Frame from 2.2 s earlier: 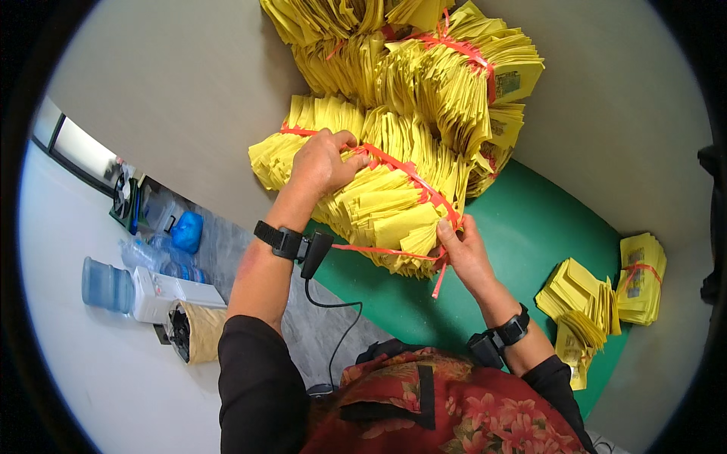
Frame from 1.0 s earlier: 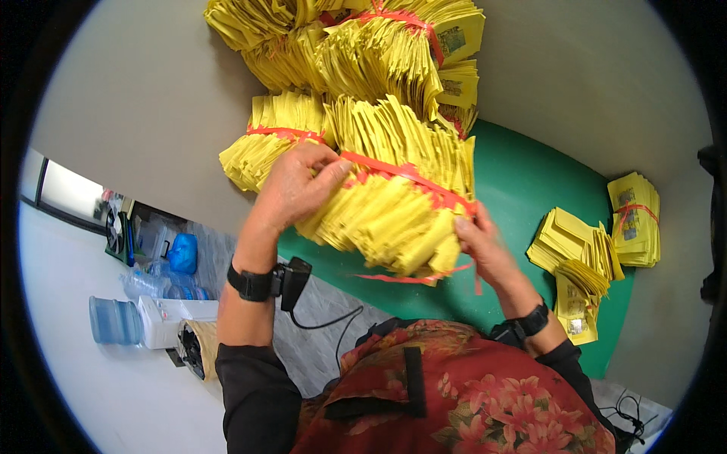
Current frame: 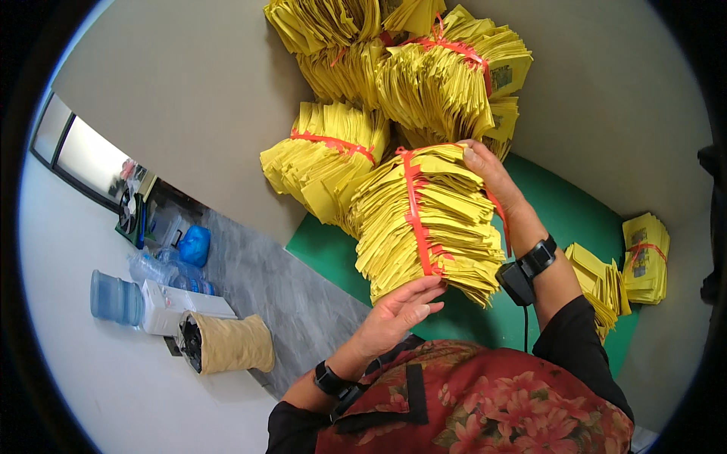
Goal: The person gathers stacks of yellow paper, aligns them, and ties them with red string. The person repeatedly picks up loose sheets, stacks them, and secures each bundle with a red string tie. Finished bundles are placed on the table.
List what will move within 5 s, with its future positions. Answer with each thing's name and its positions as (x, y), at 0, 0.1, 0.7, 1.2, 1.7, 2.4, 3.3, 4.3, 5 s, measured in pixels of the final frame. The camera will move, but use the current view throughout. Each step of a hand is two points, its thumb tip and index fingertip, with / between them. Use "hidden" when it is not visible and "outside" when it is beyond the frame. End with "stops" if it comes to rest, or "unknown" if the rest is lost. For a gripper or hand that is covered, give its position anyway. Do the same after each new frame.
large yellow paper bundle tied with red string: (426, 221) (425, 216) (435, 226) (431, 222) (434, 225) (435, 207) (445, 233) (420, 229) (443, 221)
left hand: (424, 309)/(436, 277) (424, 298)/(433, 265) (411, 209)/(410, 164) (412, 180)/(396, 153) (406, 175)/(394, 155) (370, 183)/(363, 168) (376, 204)/(379, 194) (410, 297)/(434, 297) (440, 315)/(450, 313)
right hand: (465, 147)/(448, 153) (462, 138)/(449, 142) (474, 148)/(464, 165) (516, 263)/(513, 271) (447, 278)/(437, 274) (446, 250)/(443, 252) (497, 249)/(488, 238) (463, 169)/(468, 165) (481, 272)/(463, 262)

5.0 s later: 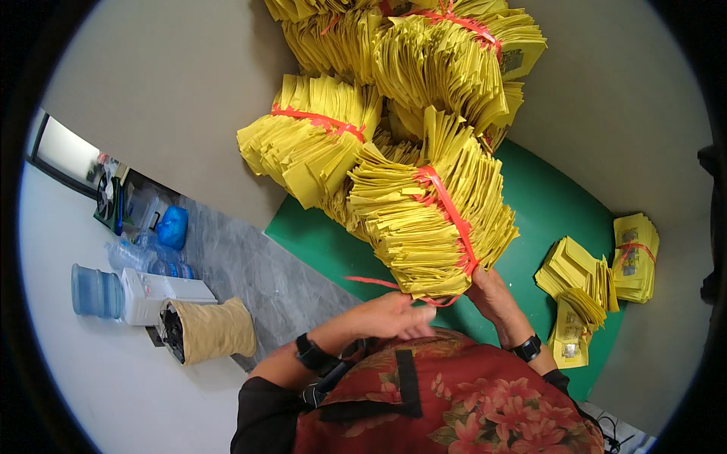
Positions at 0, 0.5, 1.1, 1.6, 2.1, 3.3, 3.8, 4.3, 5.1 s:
large yellow paper bundle tied with red string: (437, 210) (435, 212) (414, 187) (411, 185) (395, 168) (397, 157) (412, 164) (413, 168) (423, 182)
left hand: (435, 313)/(444, 308) (407, 167)/(395, 165) (358, 144)/(353, 146) (361, 139)/(362, 105) (334, 119)/(339, 80) (359, 124)/(363, 101) (397, 125)/(404, 104) (394, 124)/(398, 105) (404, 159)/(409, 127)
right hand: (477, 267)/(456, 253) (477, 264)/(462, 242) (461, 230)/(447, 212) (466, 228)/(450, 214) (445, 216)/(434, 201) (436, 182)/(427, 181) (438, 177)/(426, 179) (421, 205)/(457, 174) (472, 252)/(472, 246)

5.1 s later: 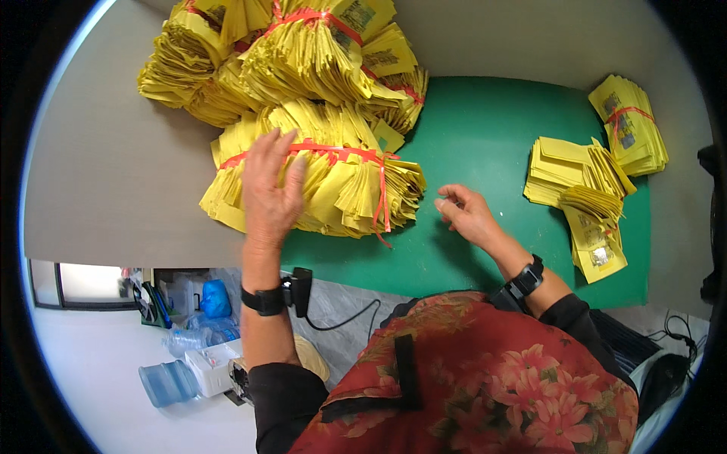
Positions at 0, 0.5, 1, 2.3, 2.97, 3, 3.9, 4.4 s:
loose stack of yellow paper sheets: (594, 230) (594, 230) (594, 230) (603, 236) (582, 254) (581, 255) (560, 245) (560, 245)
left hand: (302, 160)/(292, 133) (321, 171)/(310, 144) (311, 164)/(310, 142) (571, 218)/(593, 179) (559, 209)/(575, 205) (557, 211)/(571, 207) (556, 212)/(591, 212) (567, 356)/(585, 360)
right hand: (436, 202)/(438, 195) (412, 204)/(432, 165) (388, 216)/(382, 187) (596, 264)/(598, 263) (586, 258)/(616, 230) (582, 260)/(611, 230) (533, 349)/(531, 348) outside

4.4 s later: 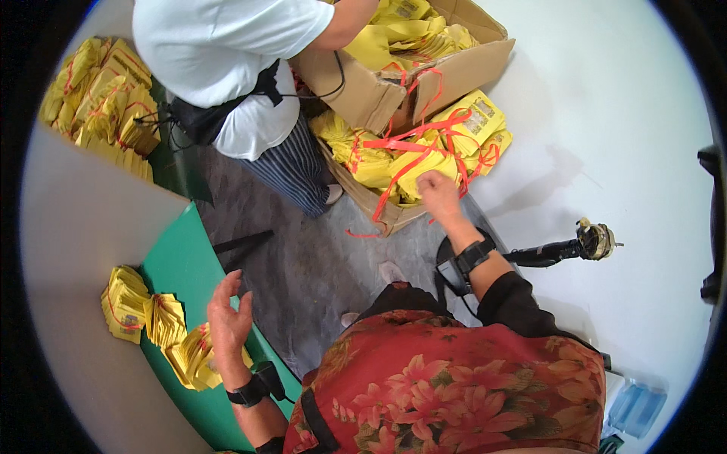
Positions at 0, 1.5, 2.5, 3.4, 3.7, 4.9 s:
loose stack of yellow paper sheets: (200, 356) (200, 356) (200, 356) (200, 356) (200, 356) (227, 347)
length of red string: hidden (414, 149) (261, 301) (200, 429) (211, 421) (257, 382)
left hand: (247, 298)/(236, 273) (368, 206)/(374, 186) (144, 406)/(151, 403) outside (254, 392)/(214, 380) (211, 359)/(183, 330)
right hand: (421, 179)/(419, 181) (384, 194)/(384, 194) (375, 215)/(377, 219) (219, 296)/(222, 296) (227, 371)/(232, 369) (266, 319)/(273, 313)

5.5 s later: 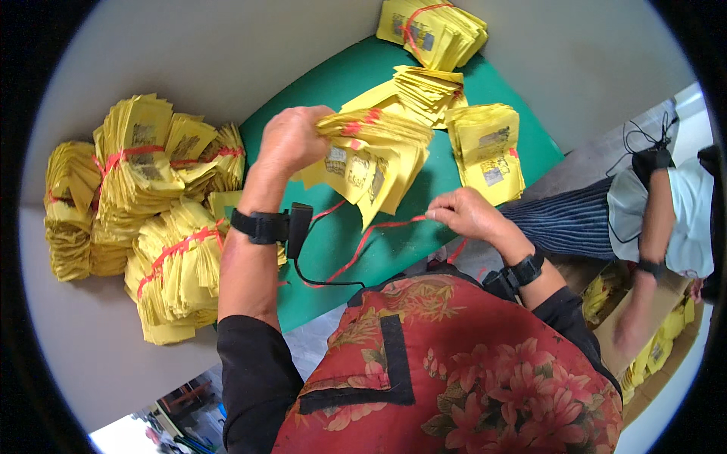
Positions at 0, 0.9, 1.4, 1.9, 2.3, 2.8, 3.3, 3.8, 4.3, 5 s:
loose stack of yellow paper sheets: (366, 159) (320, 175) (341, 189) (332, 193) (338, 200) (371, 197) (399, 200) (420, 206) (437, 198) (447, 199)
length of red string: (366, 234) (411, 155) (411, 155) (411, 155) (411, 155) (411, 155) (411, 155) (411, 155) (411, 155) (351, 246)
left hand: (326, 138)/(330, 119) (280, 197)/(276, 184) (298, 194)/(309, 188) (279, 205)/(302, 195) (311, 210)/(324, 203) (355, 223)/(354, 211) (340, 204)/(336, 195) (383, 235)/(370, 209) (374, 225)/(367, 212) (317, 210)/(317, 209)
right hand: (429, 216)/(432, 217) (394, 213)/(394, 160) (388, 212)/(365, 197) (394, 202)/(364, 204) (375, 241)/(364, 172) (380, 196)/(377, 181) (412, 196)/(397, 184) (424, 197)/(398, 197) (447, 203)/(424, 203) (463, 199)/(442, 197)

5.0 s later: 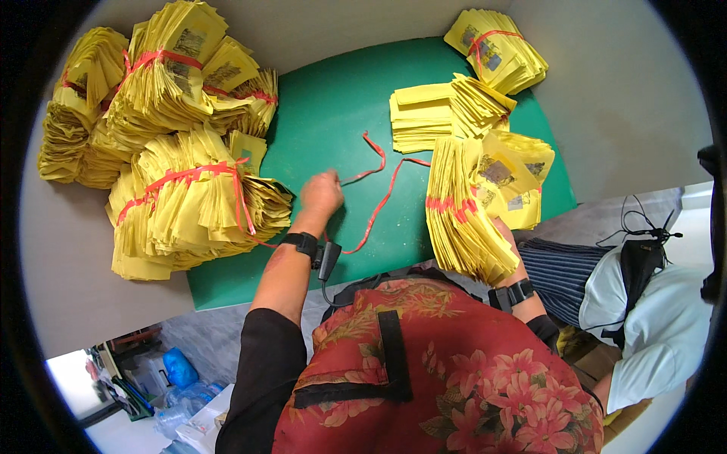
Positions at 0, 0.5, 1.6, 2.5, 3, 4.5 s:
loose stack of yellow paper sheets: (468, 210) (461, 202) (391, 238) (392, 232) (317, 167) (387, 192)
length of red string: (369, 227) (367, 231) (408, 156) stops
left hand: (334, 183)/(333, 182) (295, 204)/(283, 192) (350, 180)/(386, 196) (356, 220)/(365, 185) (266, 187)/(272, 155) (369, 214)/(341, 188)
right hand: (486, 214)/(466, 206) (470, 208)/(463, 189) (425, 231)/(414, 207) (420, 229)/(404, 225) (391, 236)/(381, 208) (410, 190)/(407, 176)

